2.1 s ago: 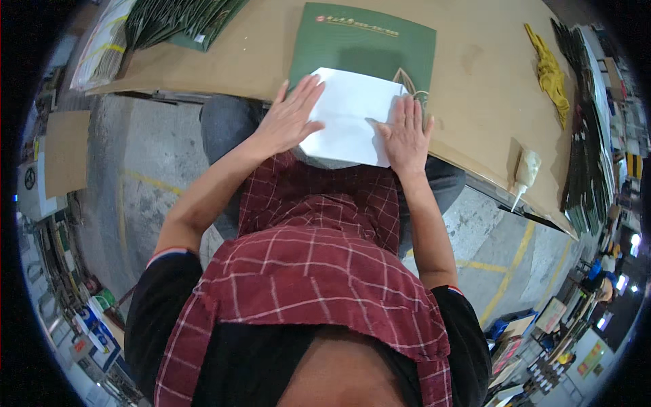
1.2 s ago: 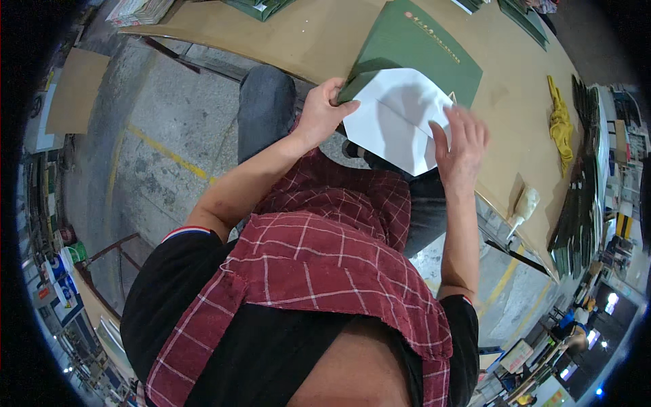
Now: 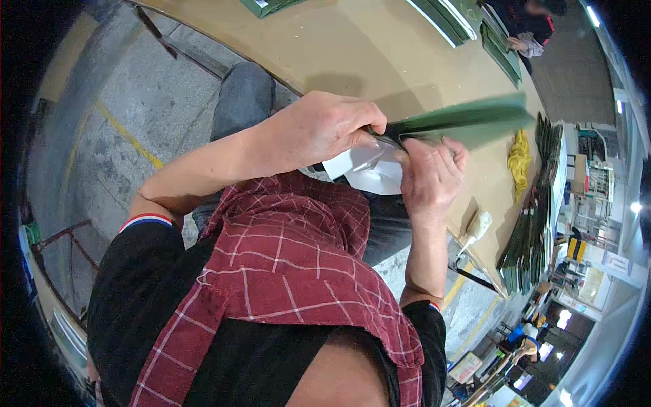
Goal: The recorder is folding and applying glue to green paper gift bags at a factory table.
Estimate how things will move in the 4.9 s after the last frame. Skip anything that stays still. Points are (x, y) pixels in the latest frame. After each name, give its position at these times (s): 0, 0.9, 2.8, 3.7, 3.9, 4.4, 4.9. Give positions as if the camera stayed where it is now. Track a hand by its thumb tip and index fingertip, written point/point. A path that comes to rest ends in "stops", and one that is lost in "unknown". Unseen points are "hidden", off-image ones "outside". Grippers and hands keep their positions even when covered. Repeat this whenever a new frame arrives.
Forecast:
green paper gift bag with white bottom flaps: (422, 137) (382, 117) (384, 106) (386, 98) (388, 99) (385, 97) (410, 108)
white plastic glue bottle: (477, 227) (477, 227) (477, 227) (477, 227) (477, 227) (477, 227) (494, 199)
left hand: (369, 143)/(376, 128) (338, 92)/(337, 101) (315, 139)/(347, 116) (325, 111)/(326, 102) (333, 113)/(346, 97) (315, 103)/(339, 82) (340, 126)/(340, 116)
right hand: (392, 149)/(406, 142) (341, 81)/(344, 76) (375, 186)/(395, 160) (375, 170)/(383, 165) (383, 159)/(393, 148) (443, 187)/(464, 186) (495, 199)/(491, 193)

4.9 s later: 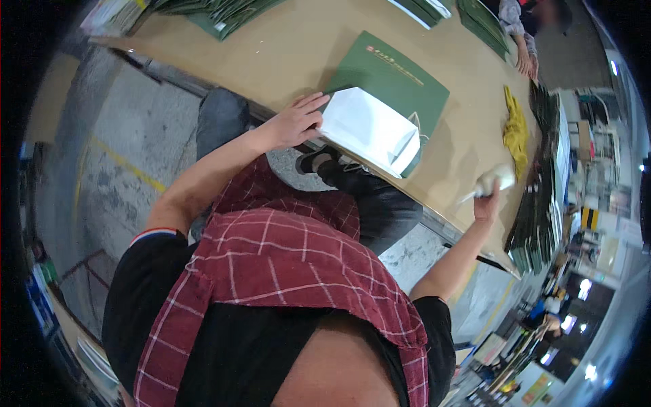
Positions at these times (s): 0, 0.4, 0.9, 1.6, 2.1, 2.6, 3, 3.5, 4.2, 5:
green paper gift bag with white bottom flaps: (387, 102) (376, 97) (380, 93) (380, 89) (387, 103) (384, 106) (383, 104) (380, 106) (383, 102) (381, 109)
white plastic glue bottle: (493, 182) (410, 102) (389, 100) (379, 103) (459, 136) (465, 171) (462, 165) (477, 181) (371, 120) (369, 137)
right hand: (494, 182)/(490, 175) (404, 105)/(415, 88) (379, 104)/(392, 89) (368, 106)/(385, 89) (461, 136)/(459, 120) (458, 164)/(468, 159) (450, 156)/(463, 152) (478, 181)/(474, 165) (362, 120)/(374, 109) (353, 136)/(367, 124)

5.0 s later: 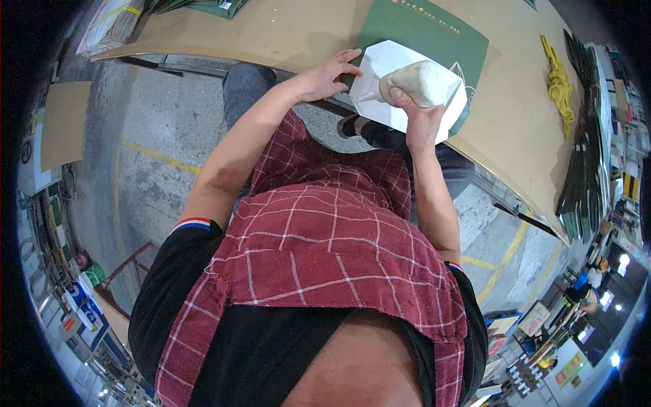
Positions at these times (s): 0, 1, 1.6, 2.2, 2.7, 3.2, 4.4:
white plastic glue bottle: (413, 84) (440, 116) (467, 138) (481, 154) (494, 164) (490, 159) (486, 159)
right hand: (392, 90)/(406, 77) (419, 116)/(433, 107) (448, 134)/(460, 128) (467, 148)/(479, 141) (490, 155)/(494, 153) (482, 151)/(491, 148) (481, 151)/(488, 149)

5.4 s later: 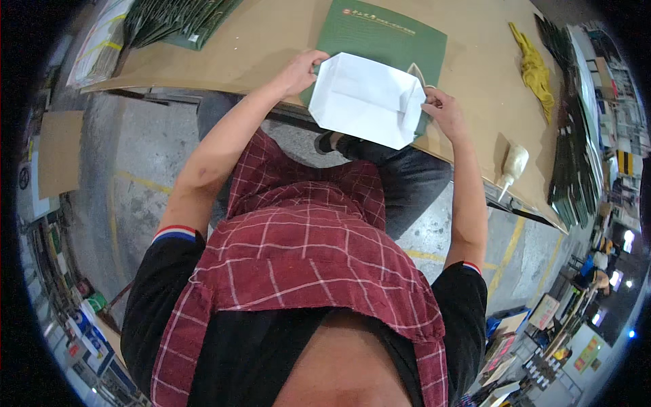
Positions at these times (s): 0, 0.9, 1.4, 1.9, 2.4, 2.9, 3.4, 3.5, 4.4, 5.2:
green paper gift bag with white bottom flaps: (376, 71) (376, 71) (376, 74) (377, 66) (376, 67) (380, 70) (367, 55) (358, 51) (200, 17) hidden
left hand: (318, 76)/(327, 60) (311, 115)/(320, 82) (306, 114)/(312, 89) (320, 114)/(323, 87) (330, 92)/(325, 67) (365, 110)/(380, 79) (361, 109)/(372, 77) (348, 100)/(354, 67) (242, 2)/outside (342, 55)/(344, 35)
right hand: (423, 106)/(424, 92) (413, 147)/(412, 114) (409, 146)/(411, 116) (414, 136)/(412, 117) (401, 115)/(414, 111) (384, 87)/(391, 70) (399, 113)/(430, 103) (396, 111)/(418, 98) (231, 13)/(234, 11) (200, 268)/(173, 262)

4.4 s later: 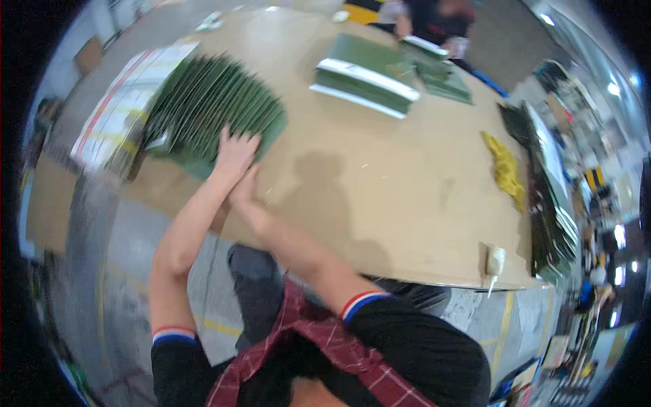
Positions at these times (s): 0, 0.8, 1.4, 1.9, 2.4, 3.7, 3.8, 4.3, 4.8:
stack of flat green paper bags: hidden (552, 194) (552, 194) (552, 194) (552, 194) (552, 194) (553, 191) (564, 189) (554, 160)
left hand: (250, 150)/(255, 138) (345, 209)/(345, 189) (342, 206)/(348, 189) (330, 196)/(336, 183) (331, 196)/(337, 180) (519, 190)/(537, 176) (526, 193)/(545, 184) (556, 177)/(558, 174) (528, 120)/(531, 122)
right hand: (238, 159)/(237, 154) outside outside outside outside (516, 248)/(516, 244) (514, 261)/(513, 256) (509, 267)/(509, 264) (541, 207)/(533, 203)

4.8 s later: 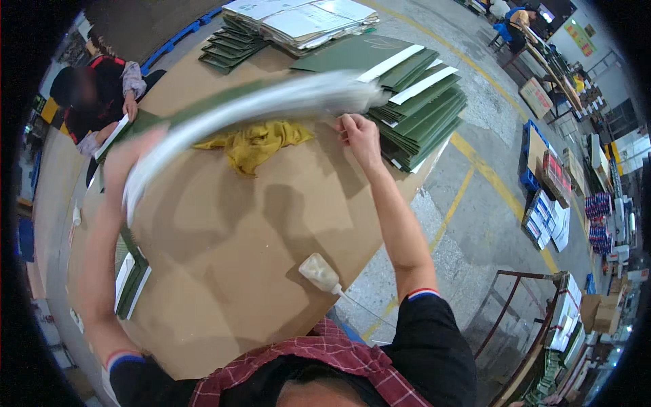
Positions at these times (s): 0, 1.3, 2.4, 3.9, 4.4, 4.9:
stack of flat green paper bags: (239, 107) (218, 344) (222, 348) (197, 373) (205, 342) (206, 343)
left hand: (150, 153)/(158, 137) (227, 377)/(227, 368) (193, 364)/(189, 349) (193, 373)/(169, 358) (174, 356)/(170, 348) (194, 376)/(179, 364)
right hand: (351, 111)/(340, 113) (225, 386)/(211, 370) (248, 305)/(246, 288) (245, 365)/(217, 333) (281, 309)/(259, 299) (271, 310)/(267, 291)

